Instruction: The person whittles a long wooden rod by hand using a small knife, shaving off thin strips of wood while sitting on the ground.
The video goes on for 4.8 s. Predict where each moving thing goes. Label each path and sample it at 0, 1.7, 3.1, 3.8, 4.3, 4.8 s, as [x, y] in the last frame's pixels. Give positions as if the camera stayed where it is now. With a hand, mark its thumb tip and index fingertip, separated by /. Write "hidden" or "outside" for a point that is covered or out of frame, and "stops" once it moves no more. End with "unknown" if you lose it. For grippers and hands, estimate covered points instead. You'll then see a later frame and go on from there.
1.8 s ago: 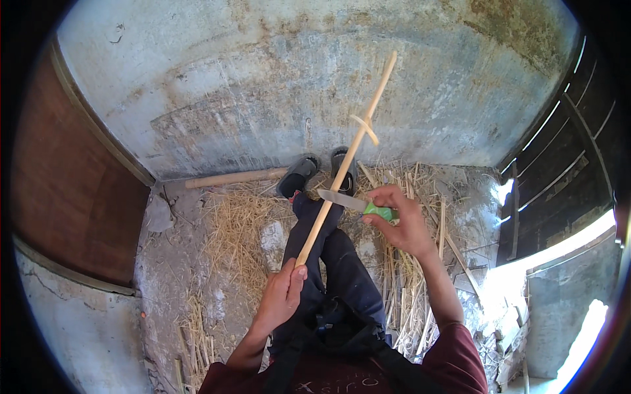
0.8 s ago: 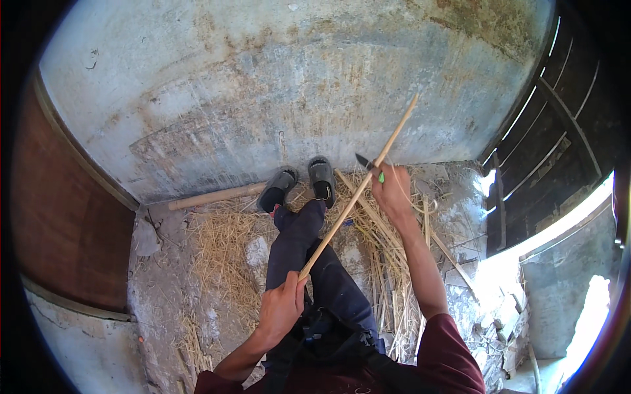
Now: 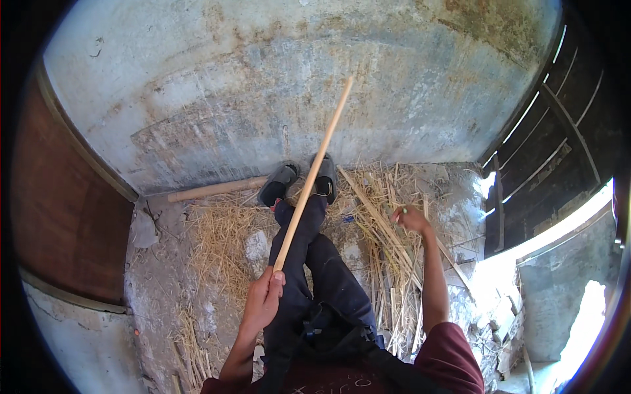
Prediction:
long pale wooden rod: [313, 172] [353, 176] [374, 159] [390, 167] [385, 162] [386, 161]
small knife with green handle: [403, 211] [321, 264] [323, 263] [324, 271] [323, 263] [324, 265]
left hand: [280, 273]/[282, 283] [314, 273]/[317, 286] [320, 268]/[315, 280] [321, 276]/[331, 278] [318, 271]/[320, 286] [320, 272]/[317, 292]
right hand: [401, 214]/[397, 214] [328, 279]/[331, 266] [327, 277]/[337, 268] stops

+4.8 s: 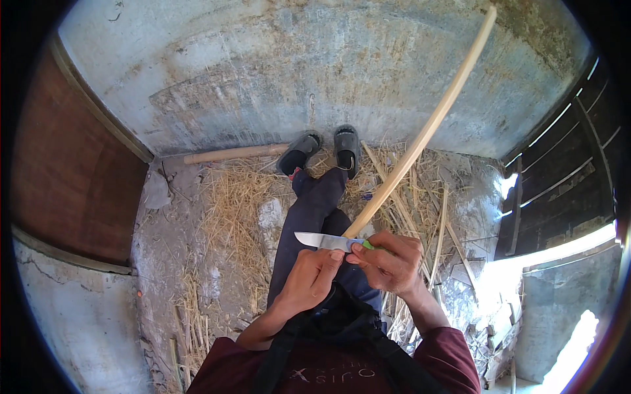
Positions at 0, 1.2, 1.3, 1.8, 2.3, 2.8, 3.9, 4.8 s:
long pale wooden rod: [422, 141] [411, 138] [412, 138] [389, 142] [402, 139] [400, 147] [357, 156] [393, 144]
small knife with green handle: [344, 243] [351, 228] [346, 236] [344, 242] [346, 237] [347, 232] [441, 178] [346, 229]
left hand: [339, 250]/[331, 271] [334, 253]/[337, 254] [335, 253]/[338, 256] [327, 249]/[327, 272] [335, 258]/[330, 274] [332, 261]/[325, 279] [308, 256]/[309, 273] [336, 257]/[333, 254]
right hand: [348, 259]/[357, 250] [359, 243]/[366, 234] [352, 248]/[360, 240] [346, 256]/[358, 249] [354, 244]/[362, 238] [354, 244]/[360, 233] [428, 171]/[431, 174] [348, 241]/[358, 232]

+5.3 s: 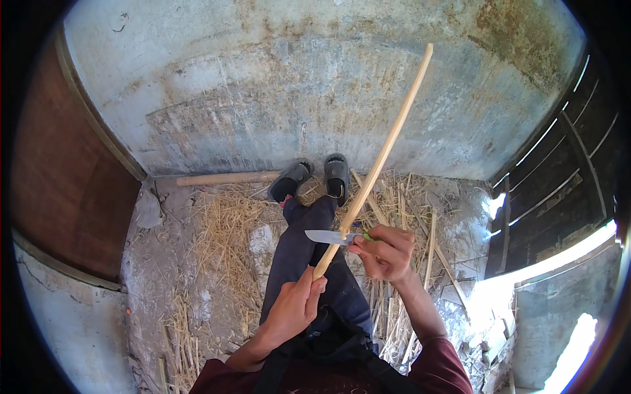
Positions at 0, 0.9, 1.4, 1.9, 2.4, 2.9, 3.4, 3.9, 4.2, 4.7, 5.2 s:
long pale wooden rod: [378, 165] [369, 195] [386, 194] [399, 181] [389, 201] [410, 202] [402, 183] [404, 180] [408, 182] [379, 180] [398, 186]
small knife with green handle: [347, 238] [421, 191] [405, 211] [398, 206] [387, 220] [420, 210] [360, 256] [352, 259] [353, 261] [359, 256] [347, 260]
left hand: [323, 281]/[320, 284] [304, 284]/[302, 295] [316, 282]/[316, 295] [331, 260]/[335, 256] [331, 258]/[345, 262] [322, 282]/[327, 285] [319, 277]/[326, 290] [321, 284]/[318, 296] [320, 286]/[319, 299] [308, 282]/[310, 297] [318, 292]/[317, 302]
right hand: [348, 251]/[357, 242] [419, 197]/[423, 196] [391, 209]/[375, 201] [375, 211]/[365, 206] [372, 225]/[363, 216] [402, 209]/[395, 200] [358, 266]/[370, 254] [348, 271]/[365, 266] [350, 268]/[365, 266] [362, 262]/[372, 263] [346, 269]/[357, 264]

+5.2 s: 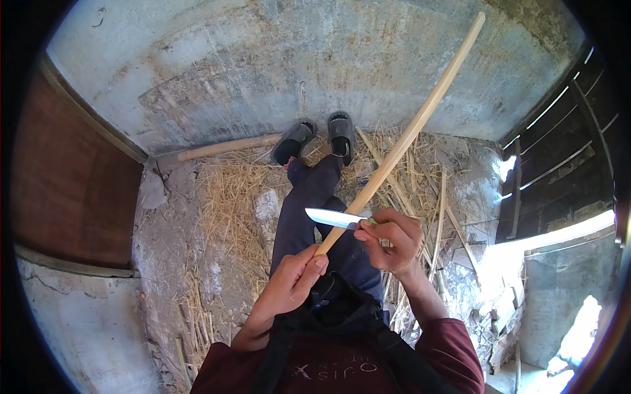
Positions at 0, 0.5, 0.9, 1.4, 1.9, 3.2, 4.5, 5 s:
long pale wooden rod: [406, 139] [401, 153] [406, 145] [394, 149] [402, 143] [386, 153] [374, 165] [376, 156]
small knife with green handle: [353, 222] [408, 180] [349, 223] [403, 172] [349, 219] [406, 158] [411, 151] [394, 146]
left hand: [323, 259]/[322, 269] [317, 266]/[316, 278] [325, 261]/[326, 267] [315, 264]/[315, 266] [318, 257]/[323, 262] [306, 265]/[306, 271] [303, 258]/[305, 267] [302, 254]/[308, 266]
right hand: [352, 232]/[364, 226] [404, 189]/[410, 194] [352, 234]/[364, 230] [397, 186]/[406, 190] [353, 232]/[366, 226] [405, 163]/[415, 171] [396, 154]/[405, 145] [377, 160]/[383, 145]

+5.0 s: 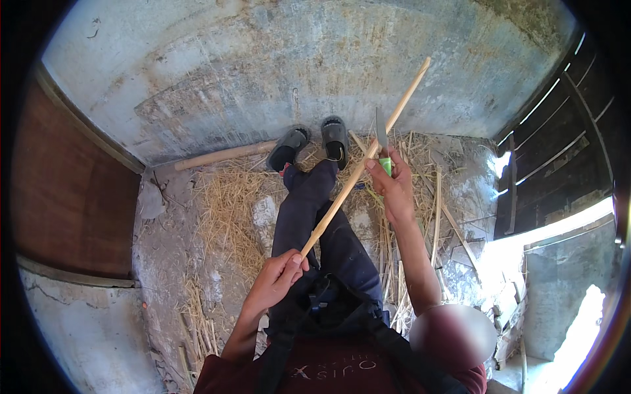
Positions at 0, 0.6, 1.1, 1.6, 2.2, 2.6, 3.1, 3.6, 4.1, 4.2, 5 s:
long pale wooden rod: [367, 159] [368, 148] [377, 130] [370, 124] [392, 119] [385, 121] [396, 117] [412, 114] [408, 112] [409, 115] [421, 123]
small knife with green handle: [384, 148] [379, 163] [342, 211] [330, 226] [330, 227] [331, 230] [331, 227] [335, 223] [335, 225] [336, 225] [344, 227]
left hand: [298, 257]/[305, 269] [334, 230]/[341, 230] [331, 224]/[340, 232] [332, 231]/[341, 227] [333, 233]/[336, 241] [334, 235]/[340, 235] [331, 229]/[333, 252] [333, 226]/[338, 240] [329, 230]/[325, 253] [331, 229]/[326, 251] [341, 238]/[333, 246]
right hand: [368, 162]/[373, 147] [355, 179]/[360, 162] [344, 226]/[355, 211] [338, 242]/[343, 232] [336, 241]/[345, 235] [337, 245]/[347, 239] [337, 239]/[345, 235] [339, 234]/[347, 231] [340, 235]/[350, 231] [340, 235]/[353, 232] [345, 234]/[357, 231]

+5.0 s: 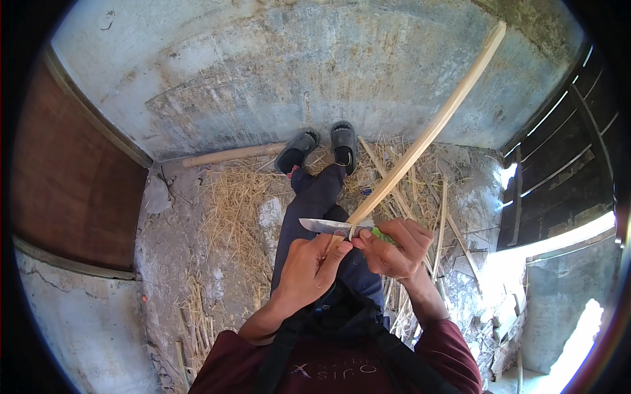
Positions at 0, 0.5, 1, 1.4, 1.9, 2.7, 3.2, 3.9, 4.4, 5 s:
long pale wooden rod: [431, 132] [412, 137] [367, 139] [393, 137] [396, 133] [409, 135] [428, 130] [431, 125] [433, 129] [423, 135]
small knife with green handle: [352, 230] [361, 219] [434, 164] [354, 213] [342, 228] [343, 230] [345, 231] [346, 229] [350, 227] [366, 213]
left hand: [348, 242]/[340, 249] [340, 242]/[336, 244] [318, 246]/[317, 259] [332, 239]/[334, 252] [339, 237]/[346, 248] [339, 234]/[347, 253] [340, 233]/[340, 247] [339, 233]/[340, 251] [344, 234]/[344, 241] [340, 235]/[336, 242]
right hand: [352, 237]/[364, 235] [360, 227]/[379, 228] [431, 172]/[435, 178] [351, 227]/[365, 219] [345, 243]/[356, 234] [346, 245]/[357, 237] [346, 239]/[358, 239] [347, 238]/[358, 234] [353, 232]/[368, 232] [364, 221]/[383, 223]

